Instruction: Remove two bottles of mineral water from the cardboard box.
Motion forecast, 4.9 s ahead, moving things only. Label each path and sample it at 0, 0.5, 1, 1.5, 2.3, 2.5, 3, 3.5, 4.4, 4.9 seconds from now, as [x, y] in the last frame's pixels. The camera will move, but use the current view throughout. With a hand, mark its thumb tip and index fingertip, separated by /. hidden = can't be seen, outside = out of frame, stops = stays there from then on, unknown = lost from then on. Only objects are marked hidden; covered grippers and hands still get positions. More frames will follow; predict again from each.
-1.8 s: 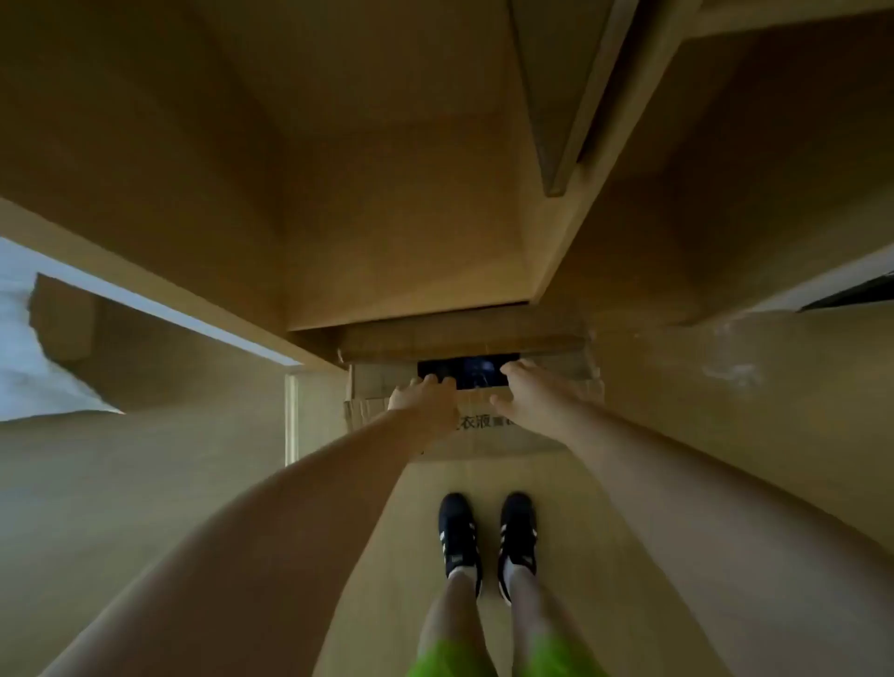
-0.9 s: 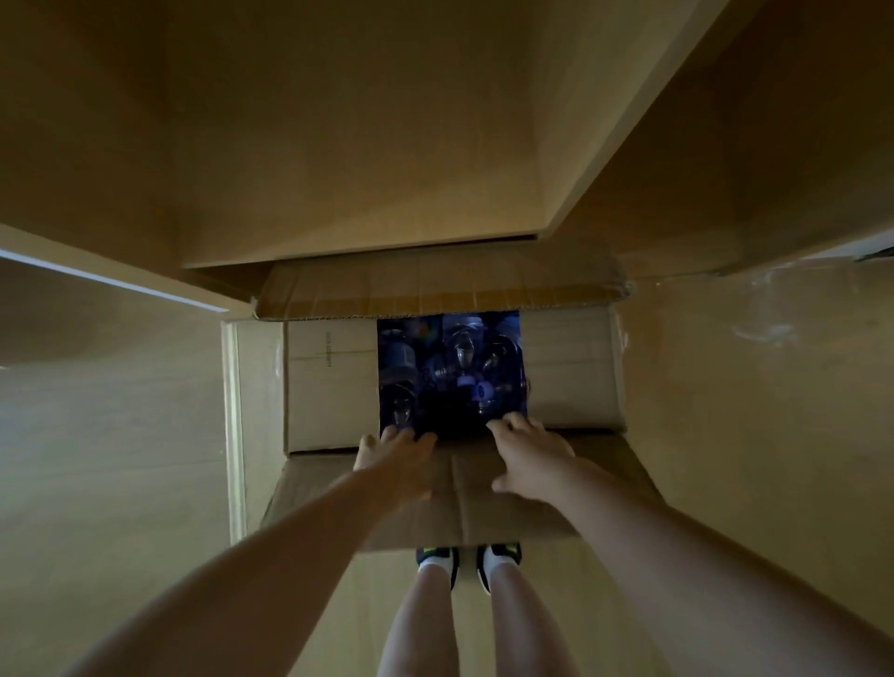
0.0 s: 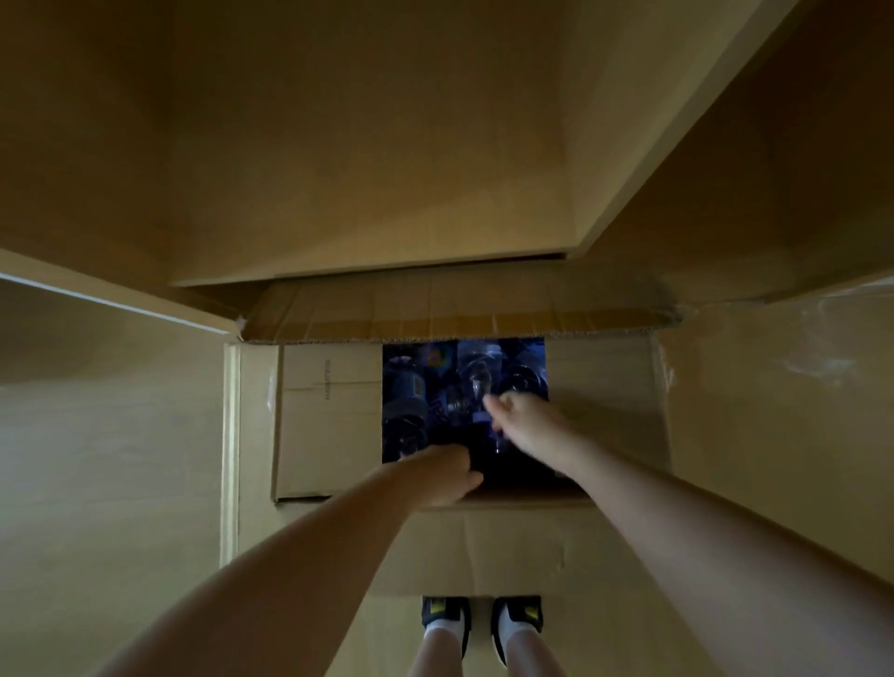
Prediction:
cardboard box: [468, 422] [468, 393] [467, 401] [477, 396] [468, 401] [469, 401] [472, 394] stops
clear water bottle with blue cap: [405, 410] [405, 410] [405, 410] [405, 410] [405, 410] [405, 410] [399, 410] [406, 411] [385, 398] [382, 373]
clear water bottle with blue cap: [481, 373] [481, 373] [481, 373] [481, 373] [481, 373] [481, 373] [481, 373] [481, 373] [481, 373] [467, 347]
left hand: [479, 474]/[462, 469] [418, 321]/[420, 259] [390, 428]/[386, 420] [335, 407]/[330, 367] [310, 398]/[275, 393] [308, 398]/[270, 381] [389, 448]/[395, 410] [412, 448]/[405, 365] [416, 394]/[390, 389] [418, 381]/[400, 372]
right hand: [479, 394]/[489, 428] [504, 311]/[504, 265] [529, 416]/[534, 422] [644, 395]/[650, 367] [639, 405]/[684, 343] [568, 420]/[572, 371] [396, 455]/[423, 438] [450, 400]/[456, 404] [479, 364]/[493, 354] [455, 369]/[500, 332]

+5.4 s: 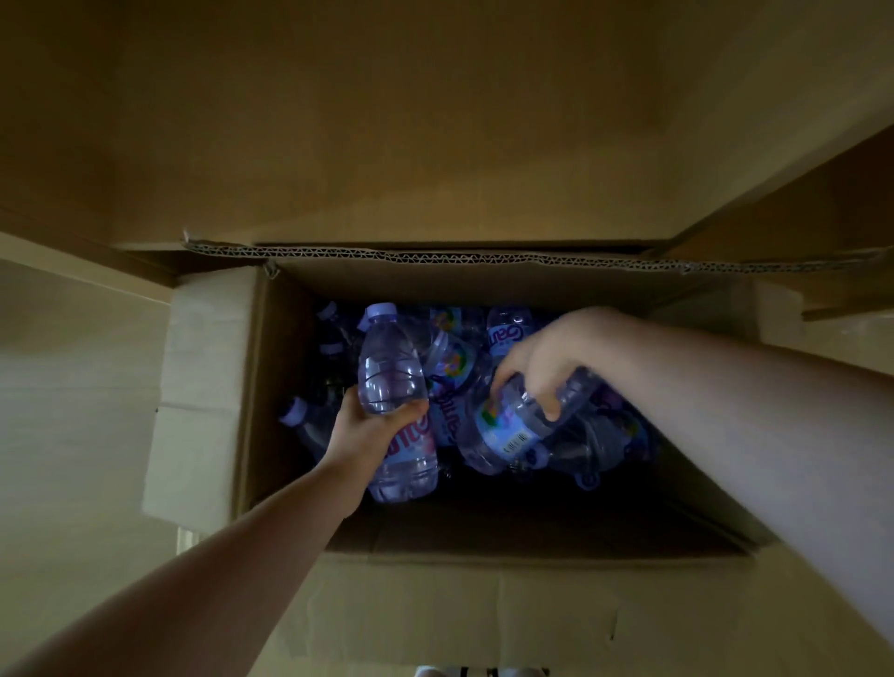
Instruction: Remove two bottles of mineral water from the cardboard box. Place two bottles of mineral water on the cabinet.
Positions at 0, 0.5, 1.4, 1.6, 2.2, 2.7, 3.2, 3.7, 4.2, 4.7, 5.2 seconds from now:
clear water bottle with blue cap: [395, 405] [393, 410] [390, 427] [388, 418] [400, 405] [422, 442] [357, 511] hidden hidden hidden hidden
clear water bottle with blue cap: [528, 412] [502, 416] [519, 367] [519, 363] [502, 375] [507, 444] [525, 466] hidden hidden hidden hidden
left hand: [427, 401]/[398, 384] [425, 409]/[391, 386] [428, 426]/[391, 400] [423, 419]/[386, 393] [424, 393]/[392, 382] [456, 415]/[414, 406] [420, 459]/[340, 473] unknown
right hand: [542, 416]/[490, 386] [528, 399]/[483, 373] [494, 375]/[511, 350] [477, 377]/[525, 348] [488, 347]/[511, 356] [477, 398]/[469, 415] [449, 467]/[522, 392] unknown

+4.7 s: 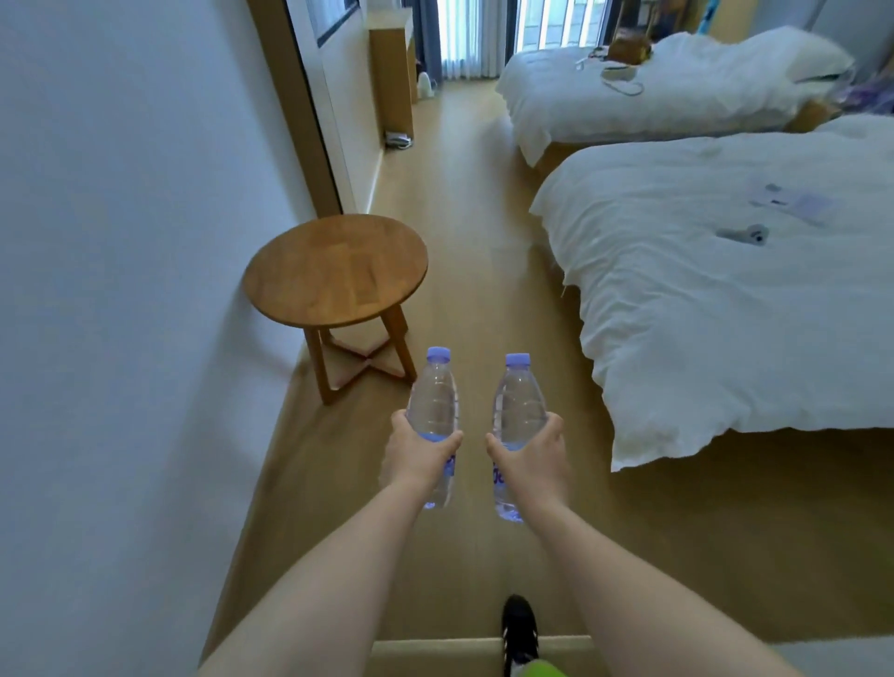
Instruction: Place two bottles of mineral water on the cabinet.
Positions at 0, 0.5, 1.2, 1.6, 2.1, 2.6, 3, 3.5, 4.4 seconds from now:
clear water bottle with blue cap: [434, 426] [466, 271] [461, 157] [476, 128] [488, 94] [474, 63] [474, 52] [462, 35] [441, 15]
clear water bottle with blue cap: [517, 436] [528, 271] [505, 158] [516, 129] [516, 94] [501, 65] [498, 52] [482, 34] [452, 14]
left hand: [462, 430]/[418, 415] [489, 268]/[451, 265] [477, 154]/[451, 153] [488, 126]/[467, 127] [498, 92]/[479, 94] [483, 61]/[467, 64] [481, 51]/[468, 54] [469, 33]/[456, 35] [447, 13]/[438, 15]
right hand: [486, 434]/[542, 415] [504, 270]/[539, 259] [489, 154]/[515, 151] [503, 126]/[526, 125] [506, 92]/[523, 90] [491, 63]/[508, 63] [489, 50]/[504, 49] [475, 33]/[486, 31] [447, 13]/[455, 13]

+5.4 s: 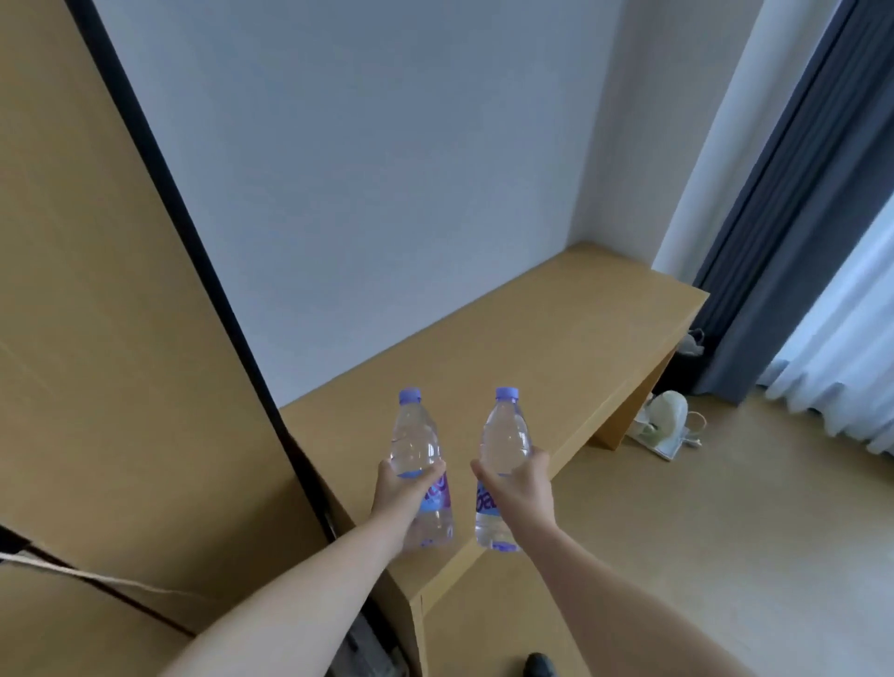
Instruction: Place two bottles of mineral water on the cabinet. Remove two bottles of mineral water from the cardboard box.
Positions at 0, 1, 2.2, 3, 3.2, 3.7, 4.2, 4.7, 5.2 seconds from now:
clear water bottle with blue cap: [419, 470] [382, 416] [300, 363] [301, 362] [305, 362] [305, 362] hidden hidden hidden
clear water bottle with blue cap: [501, 470] [423, 390] [338, 343] [336, 344] [340, 345] [340, 345] hidden hidden hidden
left hand: [443, 458]/[415, 462] [406, 420]/[371, 405] [322, 373]/[302, 372] [331, 397]/[321, 394] [331, 448]/[328, 446] [328, 652]/[323, 658] outside unknown
right hand: [471, 458]/[515, 455] [416, 405]/[412, 378] [338, 358]/[339, 346] [346, 374]/[352, 367] [354, 397]/[353, 384] [329, 554]/[314, 532] outside unknown

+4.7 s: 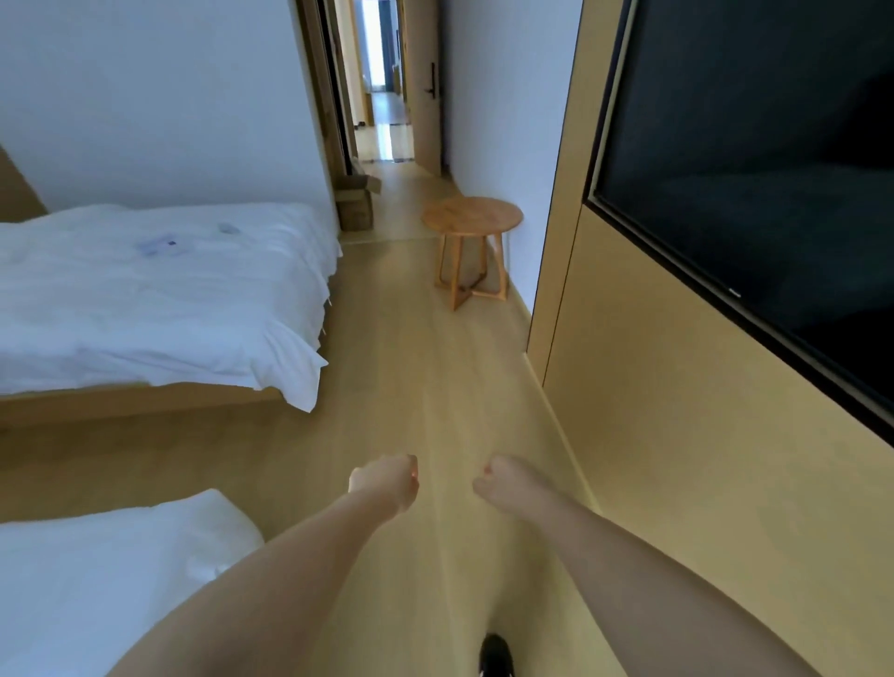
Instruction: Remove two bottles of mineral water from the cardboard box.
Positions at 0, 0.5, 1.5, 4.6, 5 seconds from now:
left hand: [405, 469]/[414, 470] [400, 326]/[408, 332] [377, 222]/[378, 228] [366, 134]/[365, 138] [354, 140]/[353, 144]
right hand: [473, 482]/[488, 479] [455, 331]/[468, 335] [408, 216]/[417, 220] [374, 129]/[378, 131] [361, 133]/[363, 131]

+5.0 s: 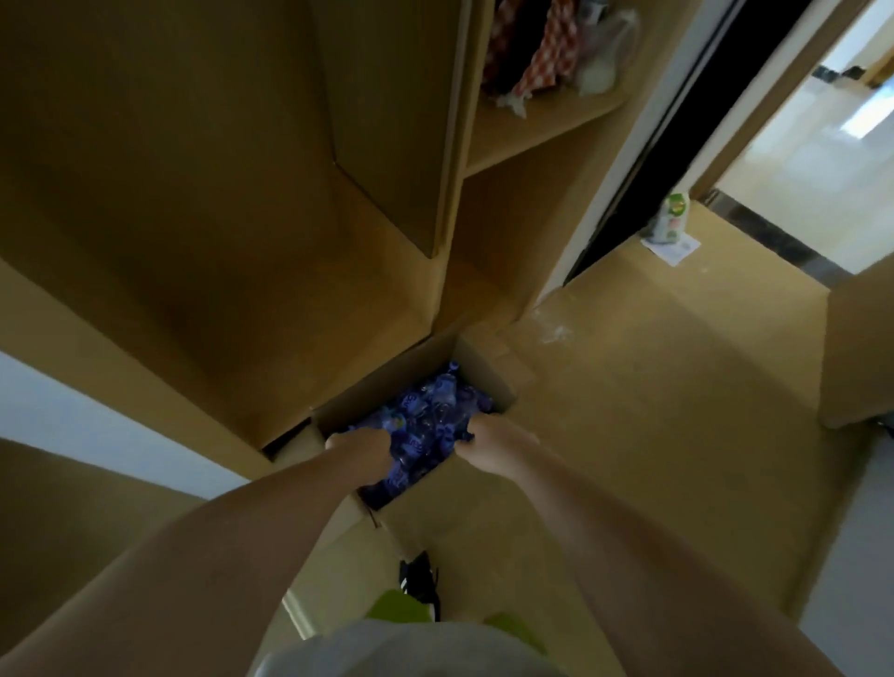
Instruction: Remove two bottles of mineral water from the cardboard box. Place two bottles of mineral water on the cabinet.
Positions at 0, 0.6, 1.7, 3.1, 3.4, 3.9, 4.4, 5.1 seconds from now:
clear water bottle with blue cap: hidden [384, 421] [381, 454] [373, 448] [376, 450] [372, 452] [380, 449] [324, 501]
clear water bottle with blue cap: hidden hidden hidden [412, 448] [411, 442] [405, 455] [410, 449] [360, 425]
left hand: [382, 454]/[375, 454] [363, 438]/[359, 440] [388, 461]/[378, 465] [387, 443]/[360, 444] [389, 443]/[362, 446] [387, 449]/[359, 449] [392, 440]/[364, 447] [327, 478]/[297, 512]
right hand: [458, 442]/[475, 451] [404, 423]/[418, 416] [374, 463]/[378, 454] [404, 433]/[430, 440] [418, 442]/[423, 431] [412, 458]/[393, 447] [421, 462]/[404, 441] [346, 443]/[349, 409]

